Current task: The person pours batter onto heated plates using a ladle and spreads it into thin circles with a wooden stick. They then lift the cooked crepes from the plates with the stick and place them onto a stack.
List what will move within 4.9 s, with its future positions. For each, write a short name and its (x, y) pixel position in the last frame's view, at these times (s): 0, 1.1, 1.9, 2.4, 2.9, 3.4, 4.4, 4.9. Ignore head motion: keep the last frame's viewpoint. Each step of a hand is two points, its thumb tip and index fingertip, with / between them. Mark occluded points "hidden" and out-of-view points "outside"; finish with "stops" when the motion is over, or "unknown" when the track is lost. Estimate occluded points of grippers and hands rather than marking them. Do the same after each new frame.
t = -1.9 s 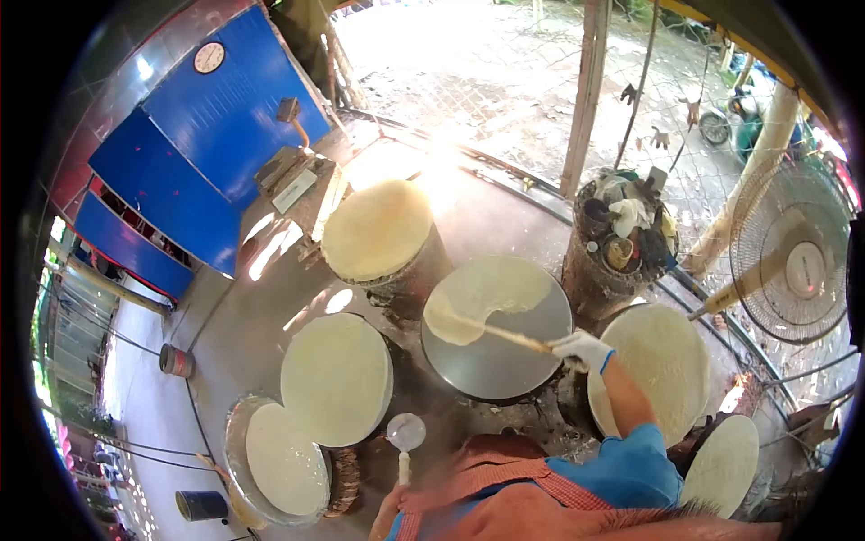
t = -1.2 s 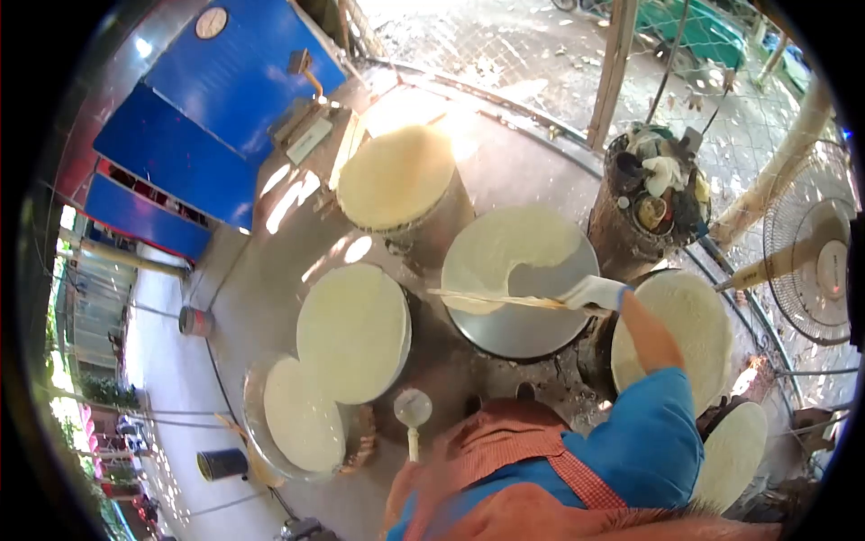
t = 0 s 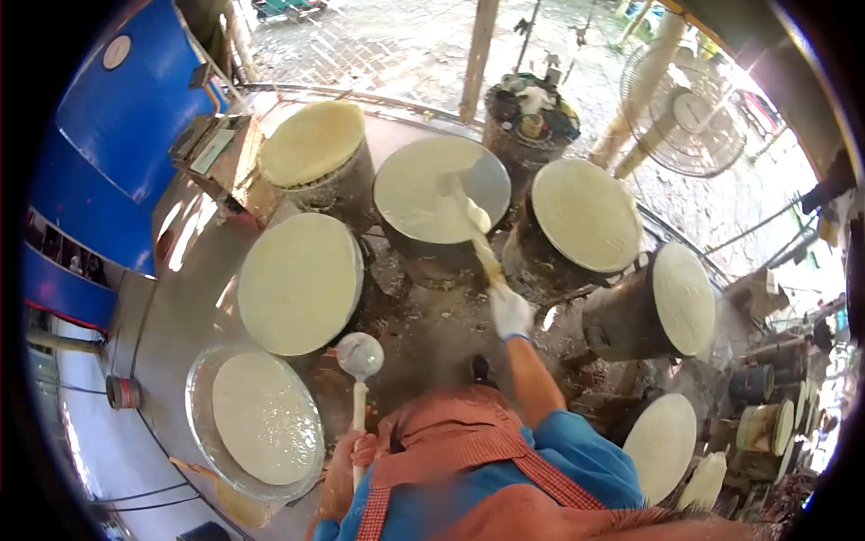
metal ladle with pale handle: (359, 390) (399, 344) (385, 341) (375, 318) (404, 212) (401, 282) (281, 465) (126, 489)
flat wooden spreading stick: (480, 241) (499, 186) (512, 191) (501, 181) (509, 204) (454, 265) (301, 433) (189, 436)
left hand: (357, 432)/(365, 412) (402, 374)/(403, 358) (393, 379)/(395, 363) (376, 347)/(377, 350) (416, 229)/(407, 237) (402, 293)/(409, 294) (286, 462)/(289, 462) (140, 505)/(142, 496)
right hand: (492, 290)/(494, 288) (516, 221)/(515, 220) (514, 216)/(509, 217) (511, 202)/(514, 195) (532, 235)/(536, 224) (499, 306)/(507, 284) (320, 437)/(330, 421) (242, 460)/(235, 443)

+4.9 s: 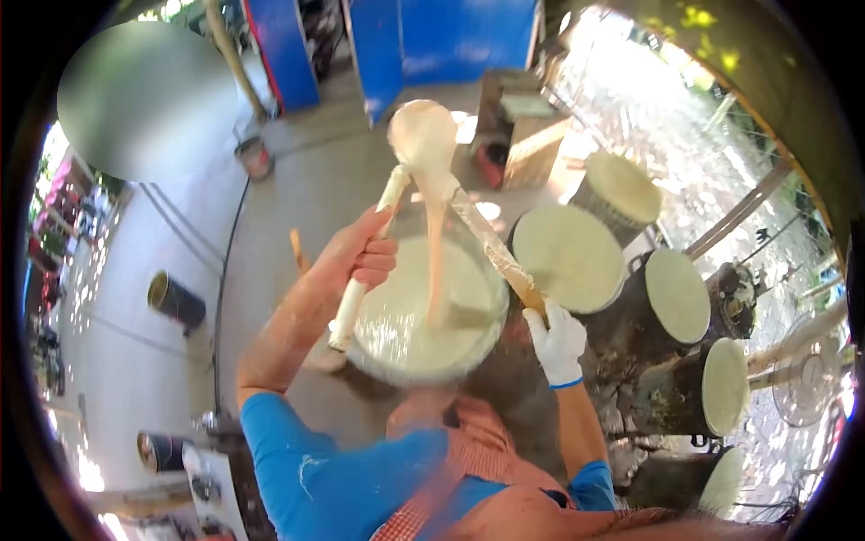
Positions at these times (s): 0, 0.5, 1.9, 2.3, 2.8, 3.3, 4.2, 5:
metal ladle with pale handle: (396, 184) (467, 234) outside outside outside outside (542, 527) (544, 525)
flat wooden spreading stick: (495, 249) (509, 325) outside outside outside outside outside outside
left hand: (386, 212)/(397, 212) (444, 232)/(439, 247) outside outside outside outside (518, 519)/(535, 520) (519, 520)/(539, 518)
right hand: (528, 312)/(545, 297) (515, 381)/(517, 386) outside outside outside outside outside outside

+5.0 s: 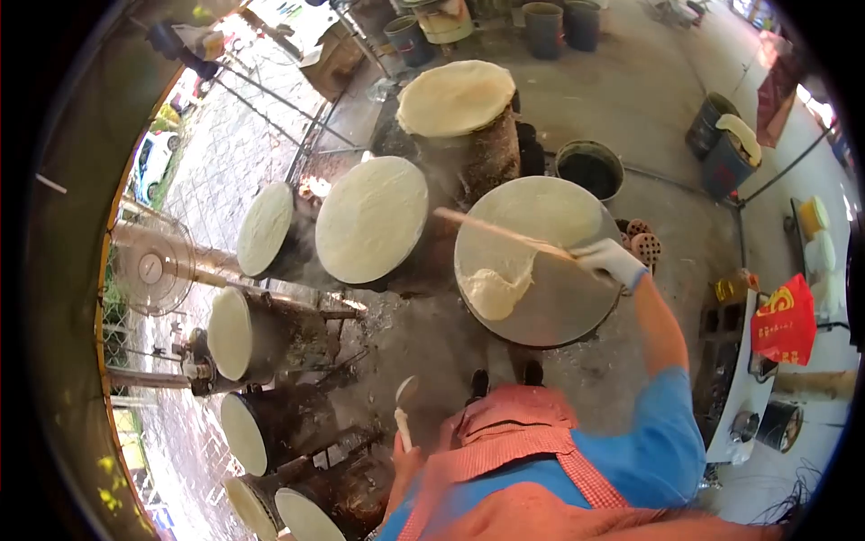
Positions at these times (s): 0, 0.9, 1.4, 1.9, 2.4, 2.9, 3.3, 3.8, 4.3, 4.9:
metal ladle with pale handle: (401, 417) (358, 417) (360, 426) (390, 415) (416, 410) (402, 414) (392, 413) (428, 351) (473, 340) (475, 333)
flat wooden spreading stick: (511, 234) (538, 363) (541, 340) (523, 367) (612, 298) (584, 314) (607, 307) (587, 322) (546, 359) (625, 312)
left hand: (417, 447)/(403, 426) (360, 451)/(359, 428) (357, 454)/(367, 437) (386, 438)/(389, 434) (414, 432)/(404, 441) (401, 435)/(395, 439) (390, 432)/(380, 440) (422, 371)/(412, 381) (476, 352)/(467, 369) (473, 342)/(483, 345)
right hand: (589, 272)/(580, 271) (530, 420)/(539, 414) (537, 390)/(544, 384) (544, 398)/(549, 390) (605, 352)/(612, 342) (590, 344)/(592, 331) (603, 347)/(610, 334) (605, 360)/(612, 347) (551, 411)/(559, 404) (618, 386)/(631, 373)

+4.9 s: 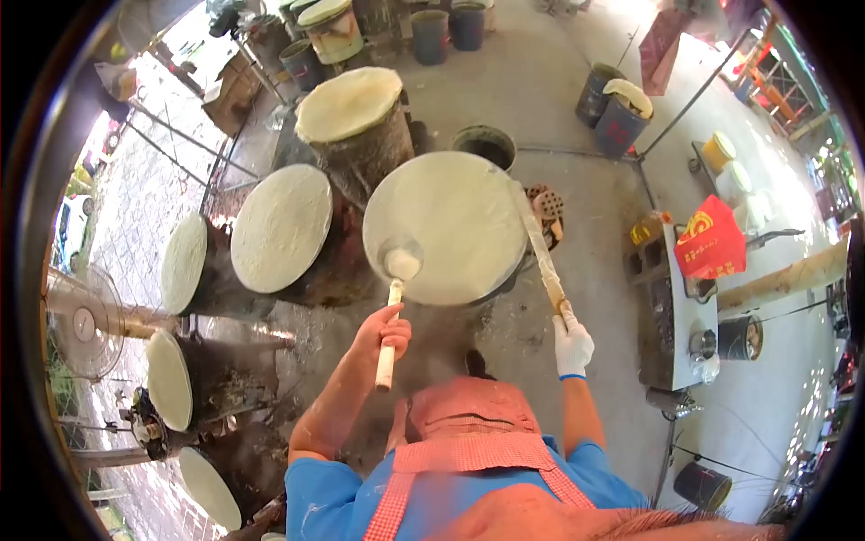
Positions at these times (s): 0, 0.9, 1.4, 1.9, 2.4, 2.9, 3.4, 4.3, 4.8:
metal ladle with pale handle: (396, 292) (433, 190) (287, 370) (255, 455) (254, 466) (273, 489) (323, 530) outside outside
flat wooden spreading stick: (538, 248) (529, 203) (469, 194) (186, 356) (193, 425) (131, 453) outside outside outside
thin round crepe: (169, 380) (169, 380) (169, 380) (169, 380) (164, 383) (124, 402) (190, 531) outside outside
left hand: (396, 302)/(406, 302) (430, 211)/(443, 200) (292, 380)/(294, 385) (263, 461)/(266, 463) (267, 473)/(256, 462) (280, 487)/(270, 481) (326, 521)/(318, 523) outside outside
right hand: (554, 318)/(563, 303) (565, 266)/(569, 255) (481, 249)/(486, 231) (219, 357)/(218, 341) (181, 380)/(180, 382) (106, 406)/(106, 407) outside outside/(221, 537) outside

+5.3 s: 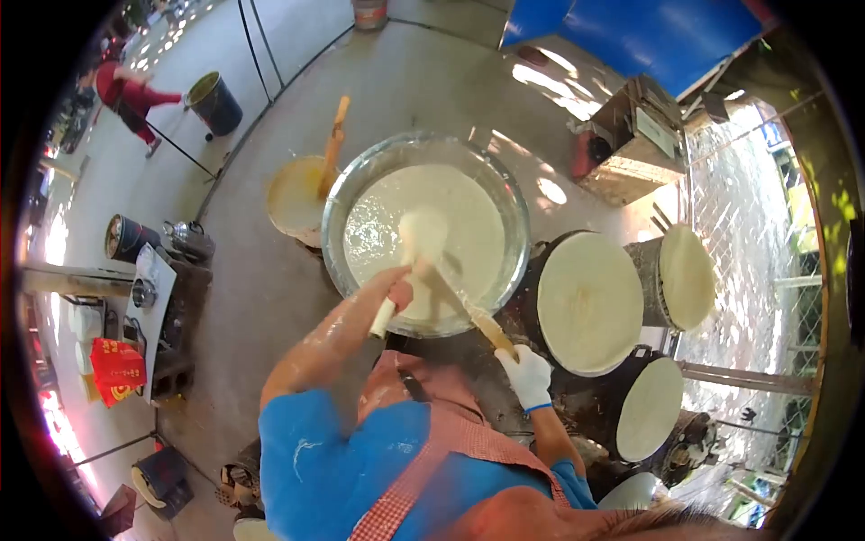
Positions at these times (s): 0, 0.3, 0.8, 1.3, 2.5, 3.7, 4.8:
metal ladle with pale handle: (408, 265) (421, 109) (410, 277) (564, 474) (653, 496) (588, 465) (568, 464)
flat wooden spreading stick: (472, 308) (565, 215) (484, 333) (525, 503) (625, 528) outside (619, 529)
left hand: (404, 268)/(413, 270) (387, 160)/(415, 148) (391, 274)/(369, 297) (564, 468)/(562, 476) (641, 494)/(657, 491) (570, 477)/(582, 464) (549, 481)/(560, 464)
right hand: (499, 349)/(514, 351) (584, 316)/(593, 315) (503, 397)/(502, 395) (497, 534)/(496, 529) (604, 537)/(604, 535) outside outside

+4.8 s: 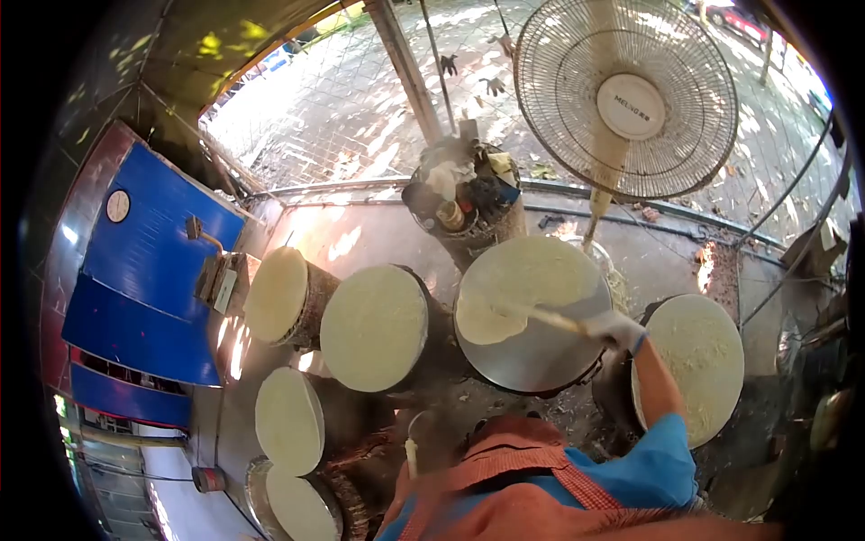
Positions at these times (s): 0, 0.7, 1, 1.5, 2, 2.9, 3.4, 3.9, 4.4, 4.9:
metal ladle with pale handle: (411, 448) (396, 462) (385, 455) (361, 468) (371, 469) (405, 453) (389, 448) (417, 393) (483, 374) (427, 445)
flat wooden spreading stick: (547, 316) (503, 333) (592, 411) (530, 407) (518, 385) (589, 312) (557, 354) (590, 356) (536, 403) (566, 417)
left hand: (422, 475)/(412, 456) (406, 489)/(399, 471) (388, 483)/(382, 461) (360, 494)/(362, 477) (365, 497)/(373, 483) (405, 478)/(395, 484) (380, 468)/(390, 463) (410, 413)/(419, 404) (478, 380)/(487, 383) (418, 456)/(435, 456)
right hand: (588, 330)/(586, 334) (582, 326)/(578, 324) (625, 467)/(621, 464) (521, 455)/(528, 449) (509, 416)/(517, 409) (585, 357)/(585, 351) (560, 406)/(567, 395) (594, 391)/(601, 383) (540, 442)/(549, 437) (566, 447)/(579, 438)

